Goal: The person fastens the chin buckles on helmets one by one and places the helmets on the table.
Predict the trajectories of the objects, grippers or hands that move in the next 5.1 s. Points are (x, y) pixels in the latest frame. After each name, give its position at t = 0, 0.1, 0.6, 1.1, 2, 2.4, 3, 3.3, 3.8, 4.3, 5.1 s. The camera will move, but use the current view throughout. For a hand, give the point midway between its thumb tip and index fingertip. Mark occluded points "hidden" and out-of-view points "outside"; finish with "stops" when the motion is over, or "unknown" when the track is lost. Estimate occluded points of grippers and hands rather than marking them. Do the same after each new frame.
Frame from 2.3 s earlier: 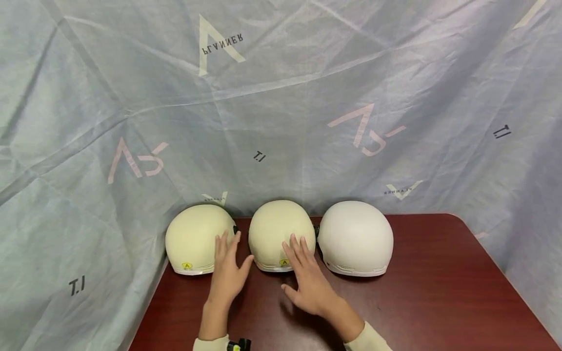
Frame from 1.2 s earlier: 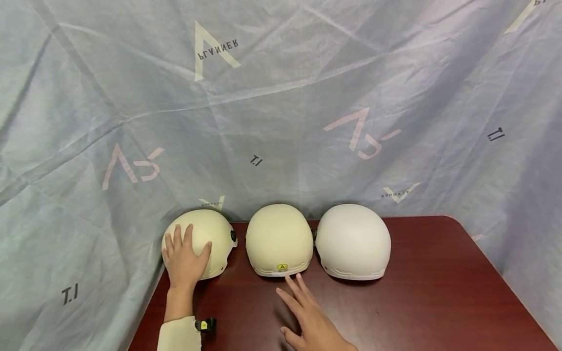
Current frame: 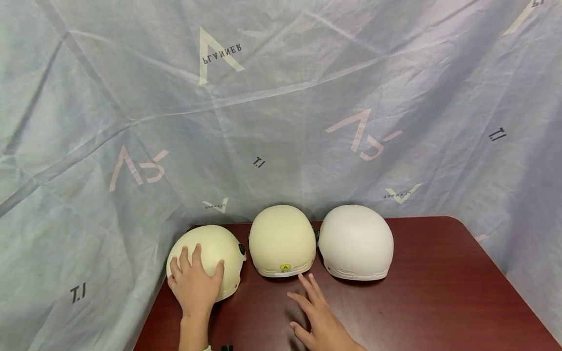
cream helmet with chin strap: (205, 262) (206, 264) (210, 277) (216, 292) (226, 306) (237, 310) (254, 314) (266, 315) (283, 314) (288, 315) (303, 312)
left hand: (213, 253) (213, 256) (213, 262) (211, 274) (210, 280) (221, 290) (243, 302) (257, 303) (273, 299) (267, 298) (279, 291)
right hand: (291, 310) (291, 310) (293, 310) (294, 306) (287, 309) (271, 321) (275, 321) (282, 313) (300, 302) (306, 299) (327, 292)

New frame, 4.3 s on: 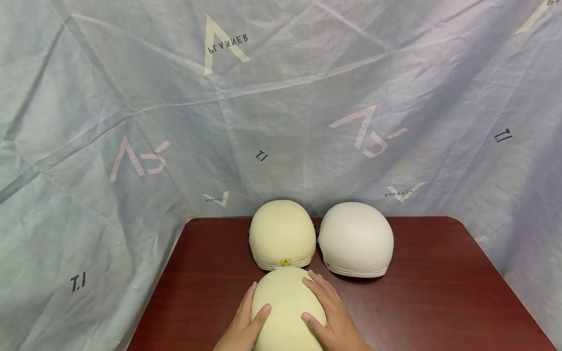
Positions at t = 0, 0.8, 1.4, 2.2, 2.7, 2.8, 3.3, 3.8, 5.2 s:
cream helmet with chin strap: (288, 311) (303, 308) (307, 308) (302, 308) (303, 307) (304, 306) (308, 304) (312, 303) (317, 298)
left hand: (266, 293) (279, 286) (271, 286) (282, 287) (283, 290) (281, 290) (284, 285) (294, 301) (312, 284)
right hand: (306, 295) (327, 289) (340, 286) (312, 301) (299, 325) (305, 323) (326, 320) (330, 320) (313, 320)

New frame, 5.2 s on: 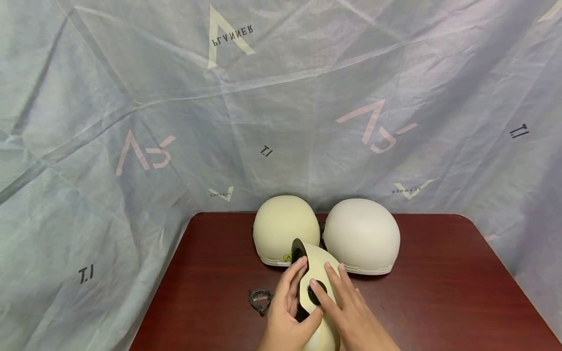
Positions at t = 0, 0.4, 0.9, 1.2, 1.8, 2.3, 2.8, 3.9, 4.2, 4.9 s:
cream helmet with chin strap: (320, 295) (319, 297) (318, 295) (316, 292) (311, 291) (306, 290) (310, 291) stops
left hand: (315, 282) (315, 281) (325, 284) (325, 292) (339, 319) (339, 320) (336, 337) (299, 297) (301, 301) (306, 307)
right hand: (315, 318) (310, 319) (318, 308) (325, 312) (338, 308) (346, 309) (355, 304) (364, 279) (333, 292) (324, 313)

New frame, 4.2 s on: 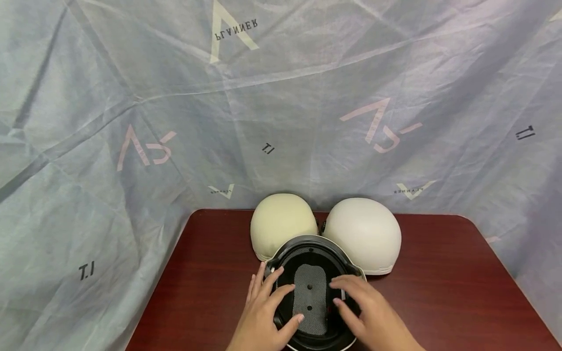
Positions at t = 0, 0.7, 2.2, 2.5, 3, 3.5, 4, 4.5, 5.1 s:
left hand: (302, 301) (307, 307) (243, 305) (251, 306) (252, 314) (232, 296) (227, 276) (241, 270) (258, 272)
right hand: (335, 293) (325, 313) (326, 279) (326, 284) (331, 278) (332, 279) (330, 283) stops

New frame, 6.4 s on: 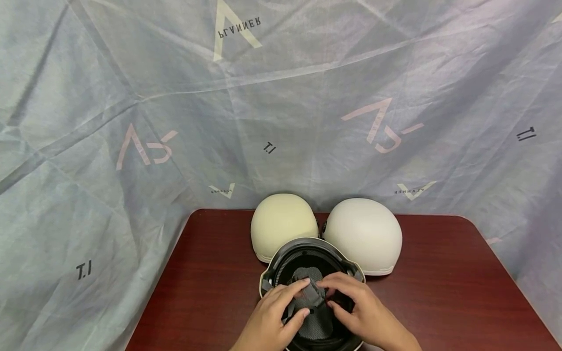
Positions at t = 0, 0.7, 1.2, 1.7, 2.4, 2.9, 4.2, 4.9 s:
left hand: (312, 296) (315, 301) (313, 299) (313, 302) (308, 304) (311, 297) (326, 312) (325, 312)
right hand: (326, 294) (328, 301) (326, 303) (325, 302) (337, 297) (340, 292) (340, 292) (338, 296)

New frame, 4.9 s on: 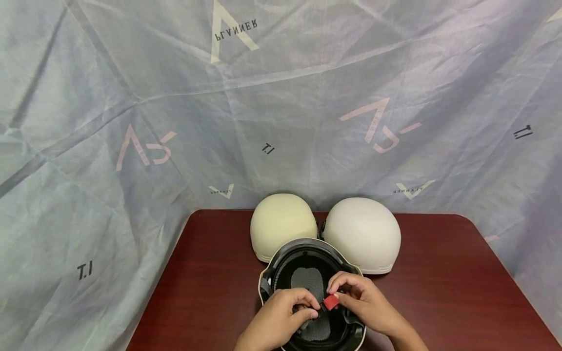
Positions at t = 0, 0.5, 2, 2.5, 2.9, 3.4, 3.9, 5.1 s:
left hand: (323, 312) (318, 301) (318, 299) (318, 299) (316, 295) (316, 294) (316, 294) (315, 288)

